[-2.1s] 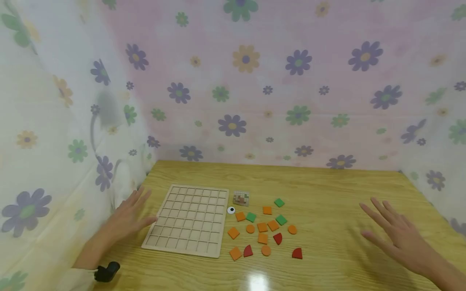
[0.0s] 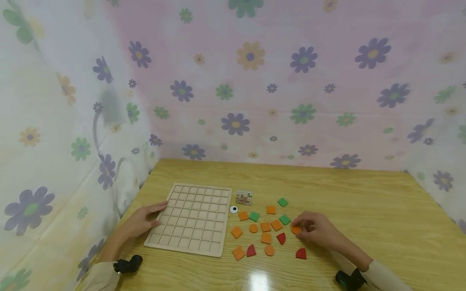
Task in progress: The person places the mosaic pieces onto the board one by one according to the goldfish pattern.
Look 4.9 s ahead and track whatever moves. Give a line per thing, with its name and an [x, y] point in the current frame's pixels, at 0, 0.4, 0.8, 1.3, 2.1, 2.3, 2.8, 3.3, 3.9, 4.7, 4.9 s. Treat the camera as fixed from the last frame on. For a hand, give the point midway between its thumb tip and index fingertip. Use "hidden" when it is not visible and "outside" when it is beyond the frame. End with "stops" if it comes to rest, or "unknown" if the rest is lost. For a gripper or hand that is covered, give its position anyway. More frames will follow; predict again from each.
orange rounded mosaic piece: [296, 230] [296, 229] [291, 225] [258, 213] [213, 206] [204, 205] [184, 202] [177, 201] [170, 204] stops
right hand: [299, 231] [299, 232] [293, 227] [261, 215] [214, 209] [205, 208] [184, 205] [177, 205] [174, 206] [175, 207] [182, 207]

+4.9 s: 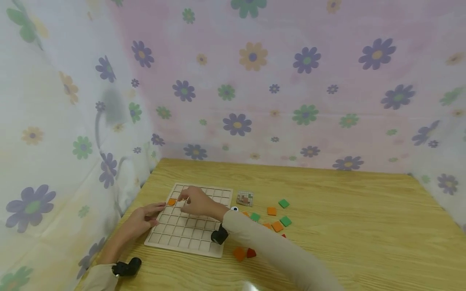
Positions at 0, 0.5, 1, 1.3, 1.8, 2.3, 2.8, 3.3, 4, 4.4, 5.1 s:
orange rounded mosaic piece: [254, 230] [254, 230] [254, 230] [254, 230] [254, 230] [252, 231] [243, 229] [225, 224] [197, 220] [185, 218] [169, 221]
right hand: [183, 207] [209, 213] [237, 219] [250, 225] [257, 233] [255, 235] [246, 231] [227, 226] [199, 223] [187, 221] [169, 225]

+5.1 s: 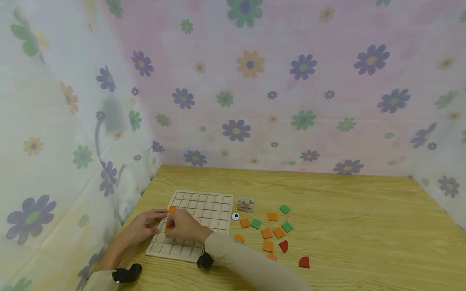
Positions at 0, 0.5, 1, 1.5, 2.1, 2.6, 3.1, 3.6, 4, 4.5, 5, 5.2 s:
right hand: [170, 233] [166, 230] [168, 229] [180, 232] [214, 241] [246, 245] [268, 255] [274, 263] [271, 268] [270, 268] [271, 267] [267, 263]

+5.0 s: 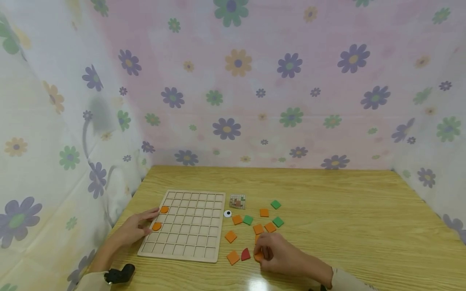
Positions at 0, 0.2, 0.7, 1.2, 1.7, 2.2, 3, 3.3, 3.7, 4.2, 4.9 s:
orange rounded mosaic piece: [259, 256] [255, 254] [244, 246] [230, 240] [216, 234] [193, 229] [170, 233] [167, 235] [164, 237] stops
right hand: [262, 261] [259, 257] [247, 248] [232, 243] [219, 237] [196, 233] [171, 237] [168, 238] [166, 238] [165, 239] [202, 236]

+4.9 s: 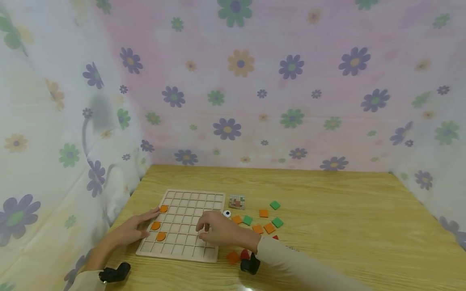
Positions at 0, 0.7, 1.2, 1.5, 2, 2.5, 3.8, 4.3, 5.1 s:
red quarter-circle mosaic piece: [294, 256] [294, 256] [294, 256] [294, 256] [294, 256] [294, 256] [274, 249] [255, 244] [224, 224]
right hand: [202, 236] [243, 238] [263, 239] [274, 239] [287, 242] [300, 261] [279, 253] [259, 248] [228, 227]

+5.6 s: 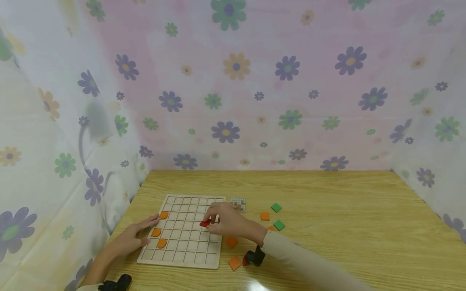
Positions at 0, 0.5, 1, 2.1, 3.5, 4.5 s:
red quarter-circle mosaic piece: [205, 223] [190, 218] [182, 215] stops
right hand: [209, 227] [193, 222] [187, 220] [188, 224] [234, 239] [274, 235]

